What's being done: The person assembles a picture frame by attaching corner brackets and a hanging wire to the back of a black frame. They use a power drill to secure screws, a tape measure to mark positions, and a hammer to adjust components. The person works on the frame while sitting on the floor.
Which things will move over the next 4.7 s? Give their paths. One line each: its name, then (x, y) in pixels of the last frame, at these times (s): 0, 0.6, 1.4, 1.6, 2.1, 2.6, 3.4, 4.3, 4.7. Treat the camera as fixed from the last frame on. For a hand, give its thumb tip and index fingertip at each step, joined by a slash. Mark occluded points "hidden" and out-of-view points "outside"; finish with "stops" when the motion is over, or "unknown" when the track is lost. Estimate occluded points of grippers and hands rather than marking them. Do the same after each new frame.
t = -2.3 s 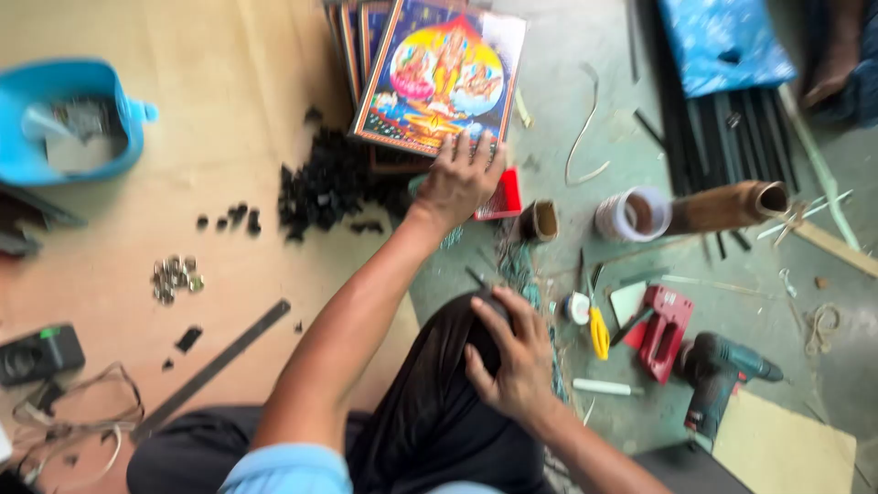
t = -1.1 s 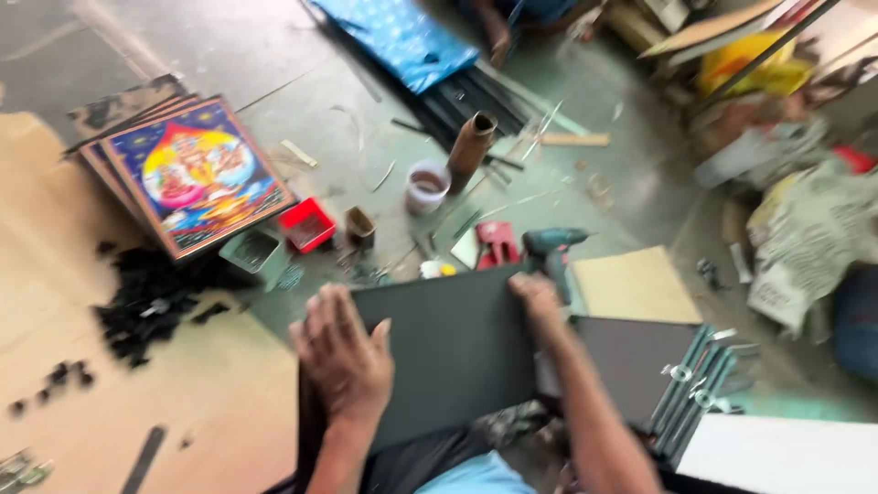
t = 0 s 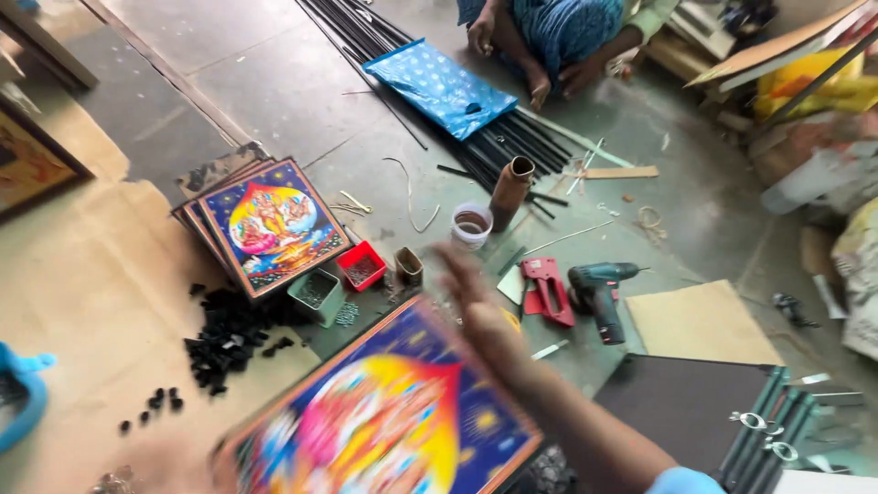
black-backed picture frame with deity print: (381, 419) (385, 457) (434, 470) (448, 474) (433, 442) (400, 453) stops
left hand: (395, 416)/(346, 390) outside/(265, 481) unknown
right hand: (468, 309)/(446, 244) (438, 381)/(461, 323) (667, 298)/(754, 231) (496, 371)/(497, 313) (448, 426)/(427, 385) (420, 434)/(406, 397) (420, 429)/(409, 396) stops

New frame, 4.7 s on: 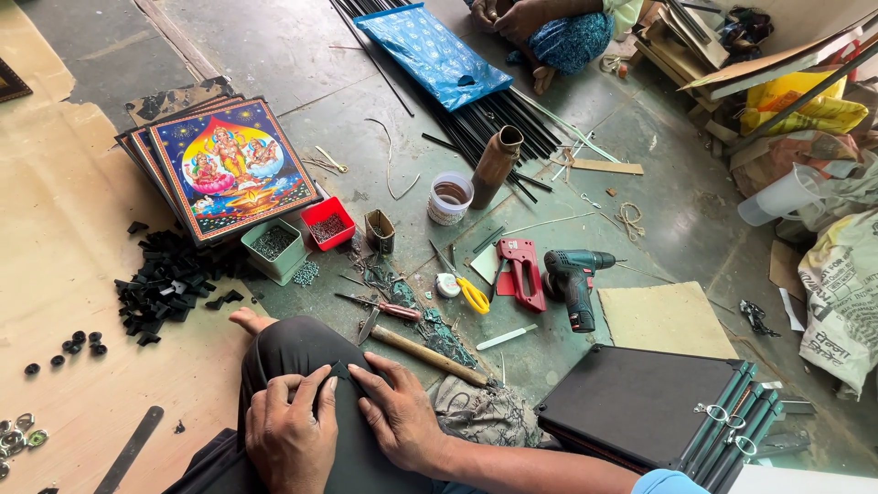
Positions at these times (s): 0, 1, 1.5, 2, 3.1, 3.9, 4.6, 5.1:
black-backed picture frame with deity print: (346, 436) (328, 466) (313, 472) (306, 475) (303, 472) (306, 470) (303, 466) outside
left hand: (332, 385)/(322, 372) (332, 389)/(323, 373) (324, 379)/(316, 365) (320, 383)/(311, 369) (322, 382)/(310, 368) (323, 382)/(313, 368) (326, 381)/(314, 365) (352, 387)/(341, 376)

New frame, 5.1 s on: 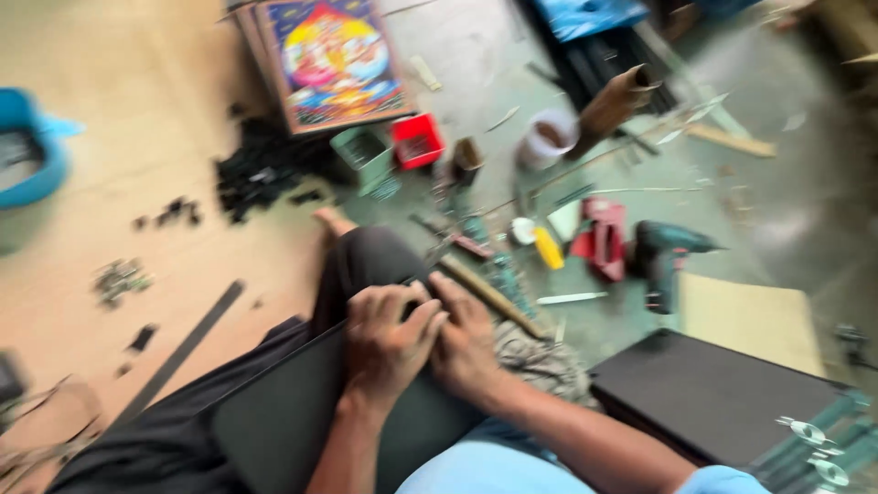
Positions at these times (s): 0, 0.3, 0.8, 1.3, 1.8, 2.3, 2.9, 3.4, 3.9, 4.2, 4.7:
black-backed picture frame with deity print: (350, 412) (355, 393) (346, 389) (346, 383) (349, 428) (330, 425) (362, 453) (372, 420) (366, 425) (353, 383) (360, 433)
left hand: (436, 315)/(430, 302) (433, 317)/(416, 312) (446, 316)/(416, 313) (431, 321)/(408, 322) (421, 313)/(399, 311) (406, 327)/(385, 316) (378, 318)/(366, 311) (268, 291)/(251, 281) (305, 320)/(291, 324) (304, 314)/(295, 316) (336, 353)/(338, 338)
right hand: (429, 330)/(426, 291) (421, 336)/(421, 307) (416, 345)/(417, 307) (402, 360)/(402, 313) (424, 358)/(418, 324) (468, 263)/(450, 243) (407, 316)/(399, 279) (418, 322)/(413, 286) (401, 327)/(400, 286) (373, 362)/(369, 312) (381, 401)/(390, 354)

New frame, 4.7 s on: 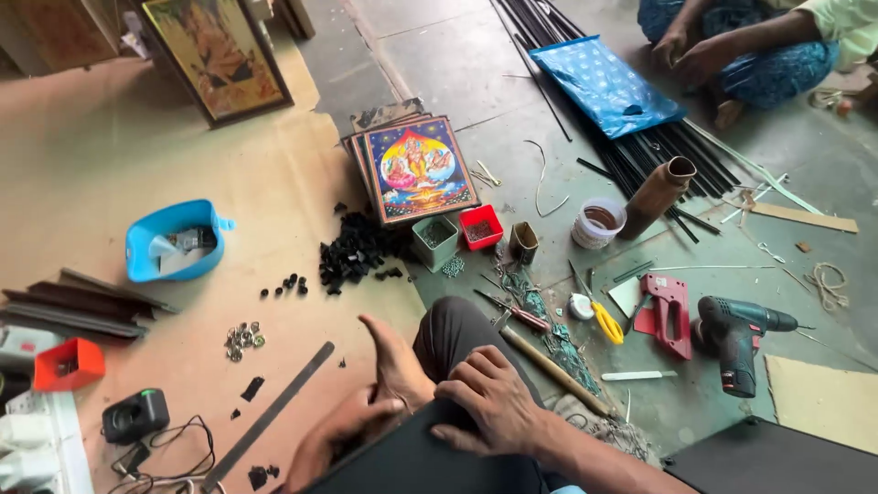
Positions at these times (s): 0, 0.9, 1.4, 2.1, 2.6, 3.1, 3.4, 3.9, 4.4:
black-backed picture frame with deity print: (418, 464) (452, 454) (449, 436) (421, 445) (437, 453) (416, 446) (418, 467) (406, 460) (412, 453)
left hand: (400, 409)/(401, 398) (399, 412)/(409, 425) unknown
right hand: (436, 438)/(444, 399) (440, 398)/(460, 390) (433, 387)/(455, 377) (662, 261)/(698, 231) (846, 104)/(862, 71) (442, 402)/(425, 368) (444, 418)/(427, 384) (439, 411)/(423, 381) (447, 411)/(433, 378)

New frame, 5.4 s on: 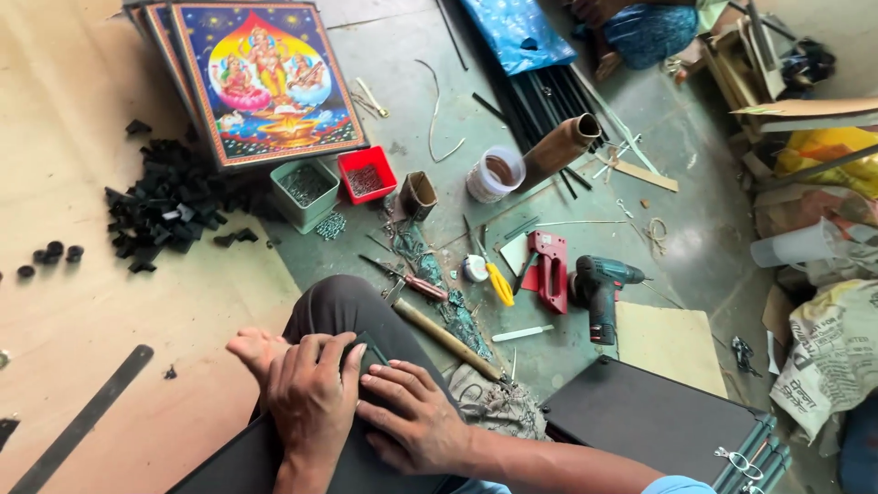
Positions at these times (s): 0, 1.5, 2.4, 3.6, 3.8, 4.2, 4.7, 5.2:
black-backed picture frame with deity print: (322, 446) (322, 471) (313, 473) (329, 467) (330, 474) (320, 491) (300, 461) (302, 466)
small round black plastic spacer: hidden (365, 344) (363, 338) (356, 360) (359, 363) (356, 350) (352, 335) (353, 339)
small metal nail: hidden hidden hidden hidden hidden hidden (401, 350) (357, 335)
left hand: (359, 350)/(347, 338) (366, 360)/(352, 341) (365, 352)/(349, 338) (356, 373)/(339, 355) (357, 375)/(338, 355) (364, 358)/(349, 342) (356, 347)/(339, 336) (357, 347)/(339, 344)
right hand: (372, 440)/(356, 406) (427, 179)/(427, 175) (451, 176)/(453, 172) (361, 174)/(361, 169) (436, 132)/(424, 127) (651, 84)/(640, 86) (407, 315)/(406, 311) (365, 331)/(368, 329)

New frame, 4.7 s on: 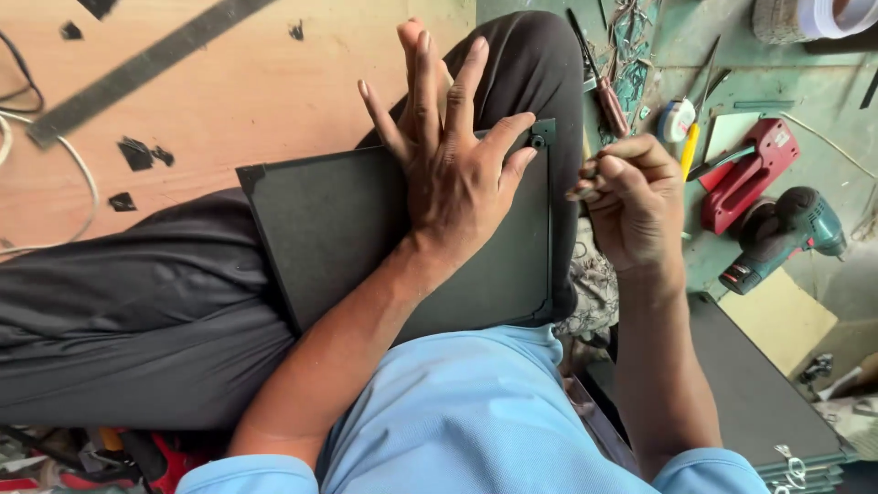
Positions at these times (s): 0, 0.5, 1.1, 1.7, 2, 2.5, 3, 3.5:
wooden-handled hammer: (603, 197) (603, 197) (603, 197) (603, 197) (586, 175) (694, 143) (698, 172) (593, 191)
small round black plastic spacer: (539, 140) (535, 144) (538, 149) (541, 154) (528, 142) (529, 140) (526, 140) (523, 151)
small metal nail: (572, 193) (539, 142) (535, 142) (542, 151) (529, 139) (530, 137) (527, 137) (525, 148)
left hand: (529, 156)/(528, 130) (529, 157)/(518, 139) (523, 156)/(515, 140) (528, 185)/(525, 166) (523, 207)/(524, 159) (510, 195)/(523, 155) (505, 191)/(522, 153) (499, 191)/(512, 156)
right hand: (615, 161)/(616, 155) (556, 146)/(557, 145) (544, 147)/(547, 142) (625, 146)/(621, 139) (580, 199)/(597, 166) (663, 174)/(669, 147) (651, 228)/(663, 193) (639, 248)/(617, 206)

